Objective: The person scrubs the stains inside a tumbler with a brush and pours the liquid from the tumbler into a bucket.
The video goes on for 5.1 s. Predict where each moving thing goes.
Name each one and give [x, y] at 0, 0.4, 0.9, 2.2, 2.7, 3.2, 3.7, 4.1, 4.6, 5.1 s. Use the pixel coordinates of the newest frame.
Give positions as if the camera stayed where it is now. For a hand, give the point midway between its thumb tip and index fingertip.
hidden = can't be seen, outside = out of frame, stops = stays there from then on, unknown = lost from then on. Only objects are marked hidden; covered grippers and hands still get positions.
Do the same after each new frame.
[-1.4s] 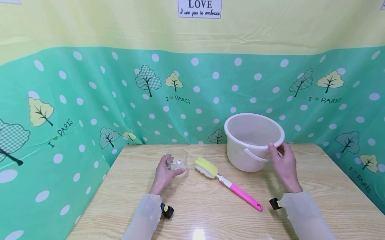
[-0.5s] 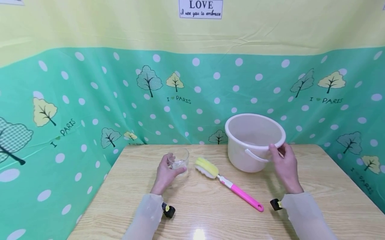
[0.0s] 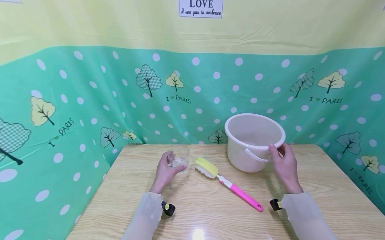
clear glass tumbler: [179, 160] [181, 158] [183, 155] [192, 153] [195, 150] [196, 148] [201, 146] [204, 144] [209, 142] [212, 140]
left hand: [176, 159] [178, 158] [181, 156] [190, 154] [193, 153] [195, 151] [198, 148] [201, 146] [207, 144] [210, 141]

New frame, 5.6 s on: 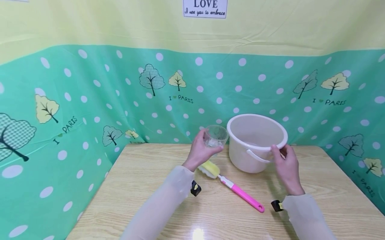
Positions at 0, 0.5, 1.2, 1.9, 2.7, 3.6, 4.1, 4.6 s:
clear glass tumbler: [216, 137] [218, 135] [220, 132] [222, 131] [223, 130] stops
left hand: [214, 138] [217, 136] [219, 132] [221, 131] [222, 130] stops

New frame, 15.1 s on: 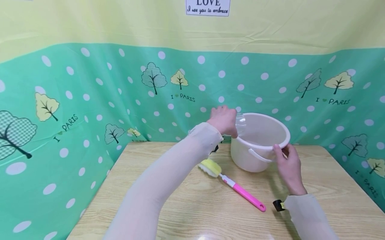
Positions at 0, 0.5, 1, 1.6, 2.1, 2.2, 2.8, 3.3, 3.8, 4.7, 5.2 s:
clear glass tumbler: [238, 124] [239, 124] [239, 124] [240, 124] [238, 124] [237, 124] [235, 125] [233, 126] [229, 127] [224, 128] [222, 130]
left hand: [232, 128] [233, 128] [233, 128] [234, 128] [233, 128] [233, 128] [232, 128] [230, 130] [228, 130] [224, 131] [222, 133]

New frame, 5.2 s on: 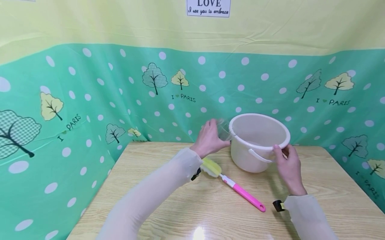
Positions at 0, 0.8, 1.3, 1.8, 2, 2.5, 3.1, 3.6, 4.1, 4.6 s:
clear glass tumbler: [223, 130] [219, 134] [214, 132] [208, 134] [205, 134] [201, 136] [195, 138] [192, 141] [189, 145] [187, 146]
left hand: [222, 133] [217, 136] [212, 135] [206, 136] [203, 136] [199, 138] [193, 140] [190, 142] [188, 145] [184, 147]

